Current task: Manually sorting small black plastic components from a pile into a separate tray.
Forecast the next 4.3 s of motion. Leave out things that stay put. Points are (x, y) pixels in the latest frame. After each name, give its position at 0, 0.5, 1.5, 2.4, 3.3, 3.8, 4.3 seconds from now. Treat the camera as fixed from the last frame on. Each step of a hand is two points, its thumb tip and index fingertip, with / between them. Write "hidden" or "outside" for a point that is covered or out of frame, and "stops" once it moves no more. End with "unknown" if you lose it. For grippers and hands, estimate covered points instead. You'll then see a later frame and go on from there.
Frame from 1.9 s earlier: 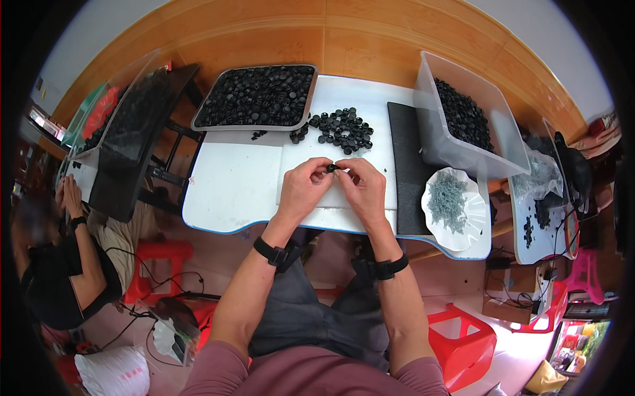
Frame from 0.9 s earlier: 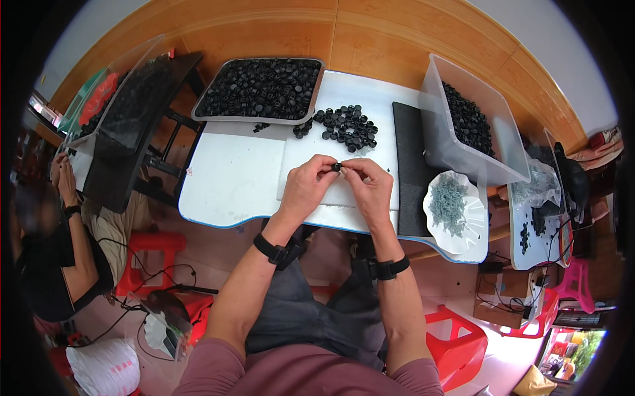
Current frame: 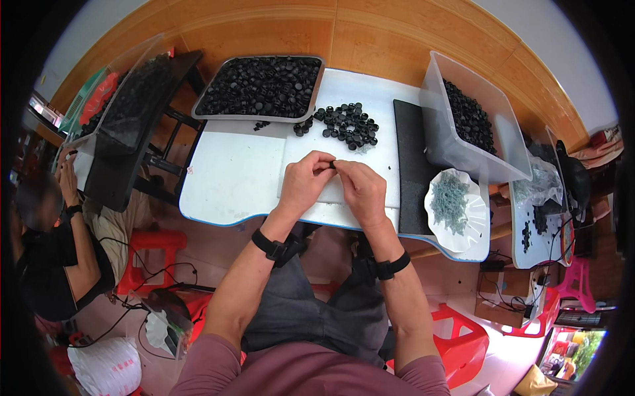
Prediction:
left hand: (334, 170)/(331, 159) (331, 167)/(333, 159) (327, 156)/(326, 149) (300, 157)/(304, 135) (313, 158)/(316, 141) (314, 157)/(317, 142) (326, 171)/(329, 157)
right hand: (341, 169)/(340, 162) (340, 168)/(339, 158) (351, 164)/(353, 149) (367, 158)/(369, 147) (359, 123)/(348, 119) (353, 125)/(349, 120) (340, 170)/(340, 154)

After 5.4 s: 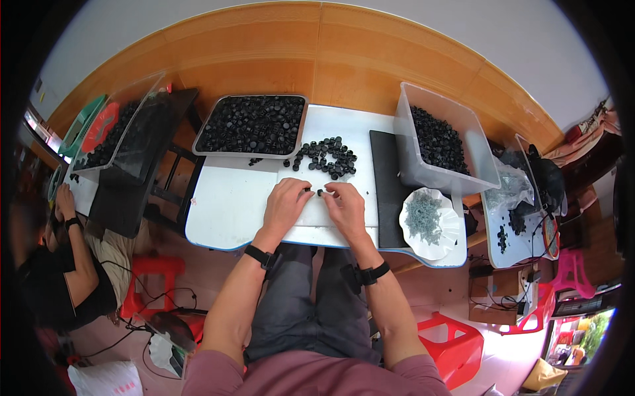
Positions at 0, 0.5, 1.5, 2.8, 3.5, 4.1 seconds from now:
small black plastic insert: (307, 189) (317, 200) (328, 202) stops
left hand: (311, 194)/(308, 187) (319, 205)/(318, 199) (329, 208)/(328, 195) (329, 207)/(326, 197) (327, 203)/(323, 193) (325, 202)/(323, 199)
right hand: (330, 195)/(332, 187) (359, 181)/(358, 175) (351, 195)/(349, 190) (339, 204)/(337, 198) (332, 209)/(334, 200) (334, 207)/(335, 199)

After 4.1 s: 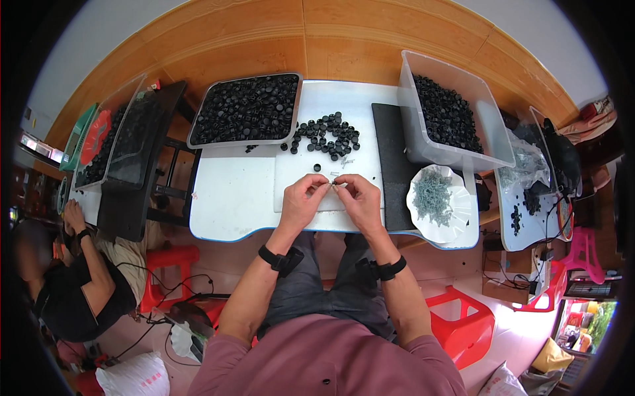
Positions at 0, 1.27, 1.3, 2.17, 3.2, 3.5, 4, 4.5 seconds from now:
black plastic cap: (316, 167) (316, 167) (316, 167) (328, 182) stops
left hand: (327, 185)/(325, 181) (323, 182)/(316, 166) (319, 179)/(311, 162) (329, 188)/(324, 176) stops

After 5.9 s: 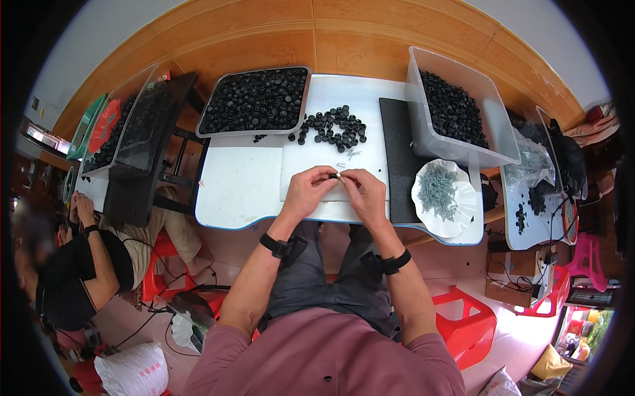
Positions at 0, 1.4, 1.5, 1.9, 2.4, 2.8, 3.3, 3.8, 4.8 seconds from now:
black plastic cap: (333, 176) (339, 175) (339, 174) (327, 158) hidden hidden hidden hidden hidden

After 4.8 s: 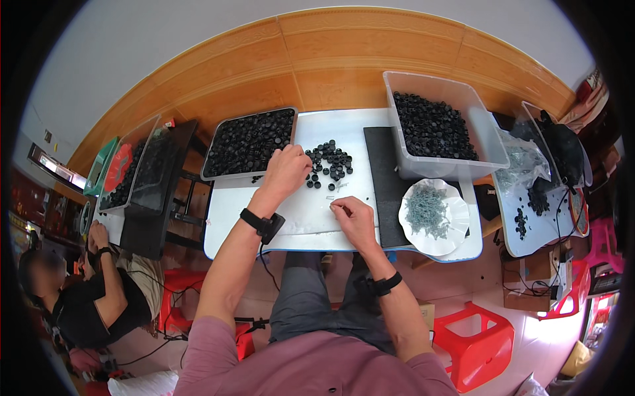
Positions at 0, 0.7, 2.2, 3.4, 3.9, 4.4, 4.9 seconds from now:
left hand: (307, 169)/(308, 166) (310, 166)/(312, 165) (324, 208)/(323, 199) (324, 212)/(322, 202) stops

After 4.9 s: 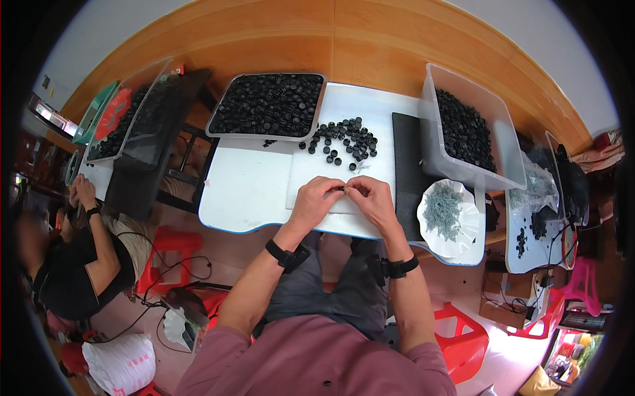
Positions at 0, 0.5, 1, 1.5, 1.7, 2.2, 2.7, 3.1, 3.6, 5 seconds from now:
small black plastic insert: (341, 188) (341, 183) (341, 185) (356, 177) (362, 173) (362, 172) (361, 171) (359, 172) (372, 169) (350, 178)
black plastic cap: (352, 166) (352, 166) (352, 166) (352, 166) (352, 166) (352, 166) (352, 166) (352, 166) (352, 166) (341, 178)
left hand: (341, 192)/(341, 183) (340, 189)/(339, 181) (341, 191)/(339, 181) (333, 182)/(334, 172) (326, 149)/(333, 137) (324, 141)/(328, 131) (366, 347)/(379, 358) outside (362, 352)/(375, 358) (342, 185)/(339, 176)
right hand: (347, 189)/(347, 185) (349, 188)/(347, 181) (345, 188)/(345, 182) (356, 181)/(359, 176) (362, 177)/(366, 172) (362, 176)/(366, 171) (362, 176)/(366, 173) (359, 176)/(363, 172) (371, 173)/(376, 169) (352, 183)/(354, 176)

